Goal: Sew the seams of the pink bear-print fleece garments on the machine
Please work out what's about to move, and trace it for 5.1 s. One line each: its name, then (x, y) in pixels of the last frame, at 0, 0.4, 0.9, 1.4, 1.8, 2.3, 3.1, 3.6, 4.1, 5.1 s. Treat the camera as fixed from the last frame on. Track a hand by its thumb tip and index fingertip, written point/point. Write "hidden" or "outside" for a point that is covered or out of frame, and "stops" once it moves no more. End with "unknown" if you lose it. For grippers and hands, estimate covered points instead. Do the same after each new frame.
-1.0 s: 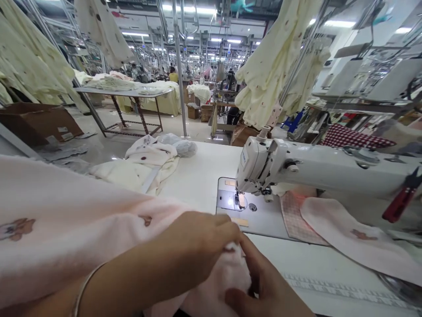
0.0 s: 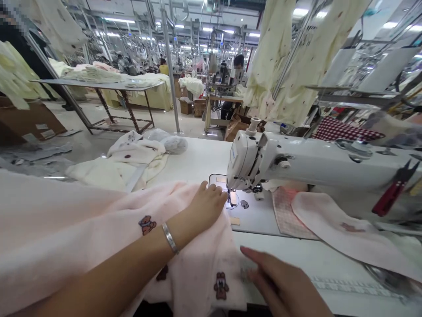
pink bear-print fleece garment panel: (132, 225) (134, 227) (148, 216) (156, 217) (165, 207) (162, 198) (169, 194) (166, 197) (166, 195) (171, 188)
left hand: (218, 203)/(223, 205) (217, 193)/(219, 190) (225, 219)/(230, 208) (226, 225)/(228, 229) (226, 202)/(228, 207) (222, 194)/(221, 198) (215, 235)/(223, 235) (216, 228)/(218, 234) (218, 225)/(222, 221) (222, 204)/(224, 201)
right hand: (254, 275)/(240, 254) (233, 237)/(225, 228) (232, 232)/(228, 226) (235, 236)/(232, 234) (235, 227)/(232, 227) (230, 225)/(229, 221) (235, 227)/(230, 227) (230, 229)/(225, 228) (230, 235)/(227, 237) (235, 220)/(231, 212)

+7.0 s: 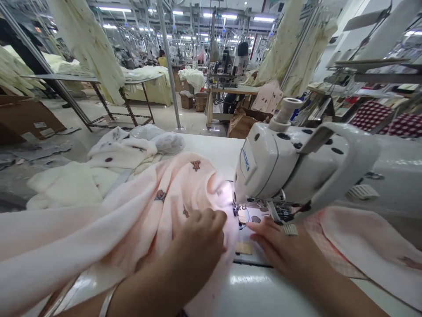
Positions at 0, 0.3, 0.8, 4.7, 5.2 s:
pink bear-print fleece garment panel: (155, 211) (153, 218) (137, 206) (20, 219) (20, 219)
pink bear-print fleece garment panel: hidden hidden hidden outside (159, 304)
small rounded pink fleece piece: (379, 251) (379, 251) (379, 251) (379, 251) (335, 289)
left hand: (215, 232)/(218, 229) (236, 248)/(225, 241) (167, 154)/(168, 150) (244, 275)/(233, 218) outside
right hand: (256, 233)/(247, 229) (248, 246)/(237, 246) (245, 244)/(236, 239) unknown

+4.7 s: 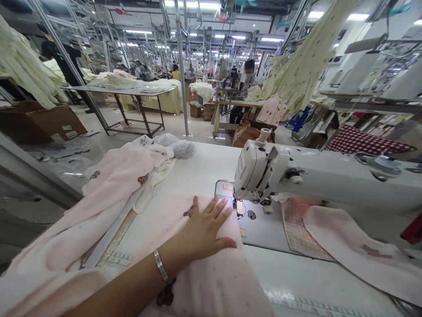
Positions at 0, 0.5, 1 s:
pink bear-print fleece garment panel: (198, 269) (182, 251) (165, 243)
small rounded pink fleece piece: (363, 248) (316, 268) (262, 291)
left hand: (237, 243)/(232, 208) (282, 305)/(274, 269) (218, 246)/(216, 245)

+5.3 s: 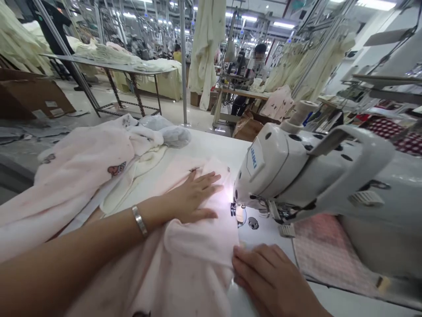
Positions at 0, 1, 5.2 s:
pink bear-print fleece garment panel: (165, 260) (137, 290) (156, 251)
small rounded pink fleece piece: (201, 242) (197, 291) hidden
left hand: (217, 216)/(223, 189) (208, 184)/(214, 190) (244, 266)/(241, 227)
right hand: (243, 272)/(232, 261) (238, 312)/(250, 306) unknown

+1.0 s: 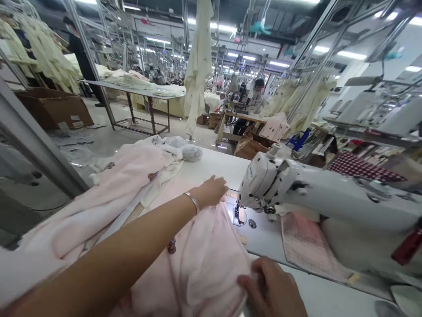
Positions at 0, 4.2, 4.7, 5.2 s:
pink bear-print fleece garment panel: (175, 255) (186, 232) (191, 231) (193, 230)
left hand: (222, 188)/(225, 194) (246, 246)/(244, 222) (252, 247)/(247, 239) (241, 284)/(241, 274)

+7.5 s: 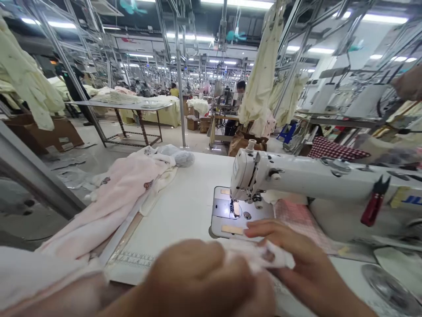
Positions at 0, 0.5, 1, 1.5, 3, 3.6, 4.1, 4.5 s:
pink bear-print fleece garment panel: (241, 260) (223, 314) (170, 251) (181, 242) (184, 224) (175, 232) (185, 215) (186, 213)
left hand: (252, 294)/(254, 286) (186, 298)/(202, 283) (197, 157)/(201, 158) (224, 226)/(225, 225) (223, 223)/(226, 226) (223, 243)/(227, 235) (229, 221)/(234, 213) (227, 222)/(232, 226)
right hand: (263, 254)/(258, 249) (253, 299)/(259, 282) unknown

